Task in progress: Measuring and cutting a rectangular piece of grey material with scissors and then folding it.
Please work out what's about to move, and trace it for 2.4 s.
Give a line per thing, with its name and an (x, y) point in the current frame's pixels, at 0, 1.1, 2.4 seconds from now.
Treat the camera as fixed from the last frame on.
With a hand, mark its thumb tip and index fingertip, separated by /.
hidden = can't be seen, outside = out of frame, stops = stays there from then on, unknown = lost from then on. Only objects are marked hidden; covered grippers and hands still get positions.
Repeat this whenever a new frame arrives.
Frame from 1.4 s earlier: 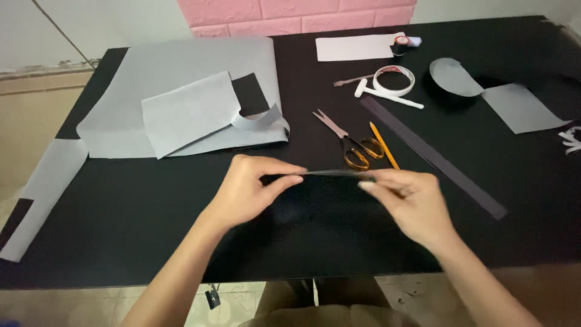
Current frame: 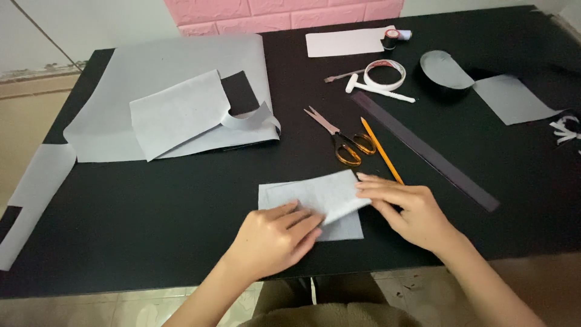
grey rectangular material piece with black reverse: (325, 197) (334, 245) (316, 213)
grey rectangular material piece: (313, 216) (306, 205) (323, 210)
left hand: (317, 231)/(320, 219) (298, 211)/(290, 184) (332, 243)/(333, 189)
right hand: (373, 203)/(357, 194) (375, 217)/(366, 208) (361, 233)/(353, 190)

